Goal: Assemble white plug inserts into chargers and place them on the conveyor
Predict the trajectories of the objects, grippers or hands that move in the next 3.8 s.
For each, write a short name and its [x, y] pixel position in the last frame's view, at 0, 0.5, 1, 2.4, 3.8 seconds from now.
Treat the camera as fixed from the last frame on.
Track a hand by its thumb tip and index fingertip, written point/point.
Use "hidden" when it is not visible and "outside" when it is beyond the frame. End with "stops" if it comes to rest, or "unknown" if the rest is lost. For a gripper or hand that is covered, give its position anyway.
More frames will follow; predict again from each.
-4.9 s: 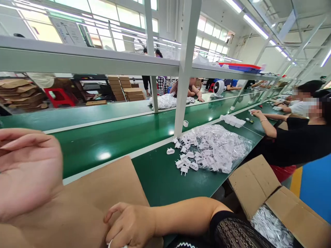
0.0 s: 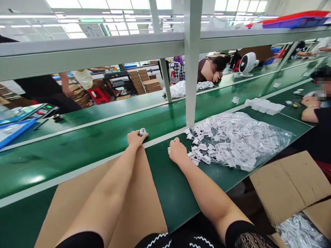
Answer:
white charger housing: [143, 132] [132, 149] [122, 170] [137, 165] [137, 165]
white charger housing: [129, 141] [126, 152] [124, 167] [143, 178] [143, 178]
white plug insert: [170, 149] [163, 151] [159, 151] [136, 172] [135, 179]
left hand: [147, 134]/[141, 132] [138, 149]/[136, 146] [135, 170]/[131, 161] [140, 194]/[138, 174] [137, 185]/[138, 184]
right hand: [172, 151]/[171, 146] [163, 157]/[163, 151] [159, 157]/[157, 154] [135, 173]/[136, 167] [141, 177]/[133, 178]

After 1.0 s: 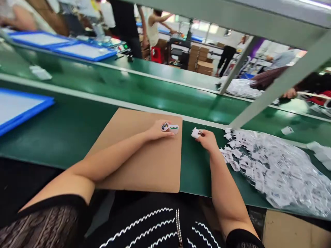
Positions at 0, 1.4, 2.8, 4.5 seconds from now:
white charger housing: [165, 127] [171, 144] [170, 143] hidden
white plug insert: [196, 133] [178, 137] [171, 141] [169, 147]
left hand: [173, 135]/[171, 126] [172, 154]/[175, 139] [172, 147]/[171, 146] unknown
right hand: [194, 137]/[192, 134] [178, 137]/[179, 133] [177, 143]/[171, 139] [169, 149]/[170, 145]

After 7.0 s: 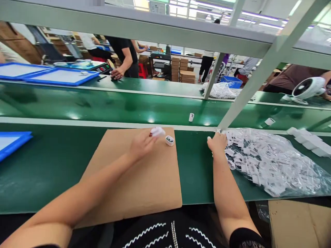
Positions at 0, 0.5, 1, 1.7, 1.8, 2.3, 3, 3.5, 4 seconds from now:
white charger housing: [158, 132] [150, 117] [136, 115] stops
white plug insert: [154, 131] [150, 114] [135, 111] stops
white charger housing: [191, 117] [191, 117] [175, 119] [175, 157] [175, 157] [175, 155] [174, 155] [172, 155] [171, 155]
white plug insert: hidden [205, 138] [201, 140] [186, 137] [180, 139] [172, 144] [167, 151] [164, 152] [165, 153]
left hand: [156, 138]/[155, 134] [158, 118]/[151, 115] [182, 120]/[178, 116] [173, 160]/[179, 151] [172, 159]/[177, 151] [174, 159]/[172, 155] [174, 157]/[173, 154] [173, 157]/[172, 156] [173, 158]/[171, 157]
right hand: [208, 138]/[212, 133] [205, 142]/[204, 134] [193, 148]/[192, 141] [188, 135]/[187, 134] [187, 137]/[184, 135] [176, 145]/[177, 143] [175, 151]/[173, 148] [175, 152]/[169, 150] [177, 151]/[173, 152]

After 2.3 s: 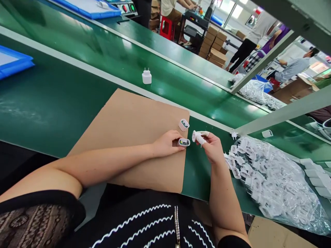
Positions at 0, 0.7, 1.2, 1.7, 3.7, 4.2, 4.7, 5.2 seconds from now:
white charger housing: [184, 143] [180, 141] [176, 141] [175, 141] [186, 109] [184, 99] [120, 63] [120, 63]
white plug insert: [196, 136] [192, 142] [189, 142] [190, 143] [175, 103] [165, 90] [151, 81] [151, 81]
white charger housing: hidden hidden hidden hidden [230, 117] [230, 117] [224, 113] [235, 127]
white plug insert: hidden hidden hidden hidden hidden [217, 138] [206, 139] [211, 135]
left hand: [185, 148]/[184, 143] [185, 147]/[185, 143] [185, 147]/[183, 144] [184, 147]/[182, 145] [187, 115]/[183, 110] [198, 93]/[191, 70] [219, 118]/[212, 108] [214, 122]/[218, 114]
right hand: [196, 136]/[195, 134] [190, 142]/[189, 137] [190, 142]/[184, 137] [191, 142]/[186, 141] [225, 137]/[234, 134] [216, 140]/[218, 136] [206, 144]/[208, 139] [212, 139]/[210, 134]

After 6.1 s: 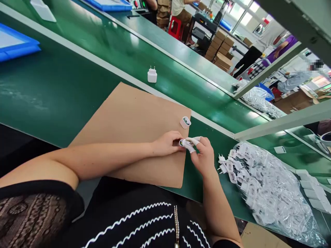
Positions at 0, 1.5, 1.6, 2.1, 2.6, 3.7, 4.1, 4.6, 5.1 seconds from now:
white charger housing: [183, 143] [177, 104] [182, 111] [177, 142] [174, 143] [165, 137] [164, 139] [167, 141] [173, 101]
white plug insert: [187, 143] [200, 90] [209, 104] [196, 147] [194, 147] [218, 152] [210, 148] [208, 147] hidden
left hand: [186, 149]/[184, 145] [183, 110]/[180, 106] [187, 118]/[184, 113] [184, 148]/[181, 146] [183, 148]/[180, 145] [177, 140]/[180, 133] [178, 145]/[180, 141] [183, 144]/[186, 139] [188, 105]/[185, 98]
right hand: [192, 146]/[187, 141] [226, 165]/[228, 157] [222, 156]/[225, 148] [185, 150]/[181, 146] [181, 151]/[182, 150] [179, 149]/[181, 135] [179, 152]/[182, 137] [178, 152]/[179, 140] [221, 144]/[227, 140]

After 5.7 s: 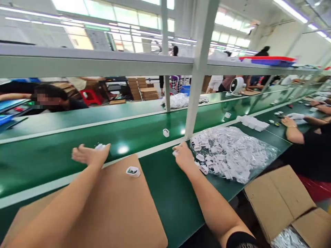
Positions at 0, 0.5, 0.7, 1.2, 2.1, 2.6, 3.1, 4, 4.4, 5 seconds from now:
white charger housing: [102, 148] [77, 157] stops
white plug insert: [99, 146] [109, 151] stops
white charger housing: [166, 133] [166, 133] [169, 135] [165, 182] [95, 209] [87, 214] [81, 220] [79, 224] [88, 216] outside
white plug insert: [175, 152] [160, 165] [159, 167] [160, 160] [150, 175] [146, 177] [145, 178] [136, 187] stops
left hand: [112, 143]/[90, 142] [157, 140]/[159, 131] [159, 139]/[159, 135] [143, 178]/[139, 170] [145, 191]/[144, 185] [148, 195]/[139, 180] [143, 199]/[141, 180] [145, 192]/[136, 193] [146, 191]/[137, 192] [139, 204]/[136, 194]
right hand: [178, 156]/[173, 151] [159, 170]/[155, 166] [158, 172]/[155, 166] [158, 158]/[160, 160] [146, 176]/[147, 168] [143, 177]/[144, 171] [143, 178]/[144, 172] [145, 183]/[134, 183] [147, 184]/[136, 186] [169, 170]/[165, 155]

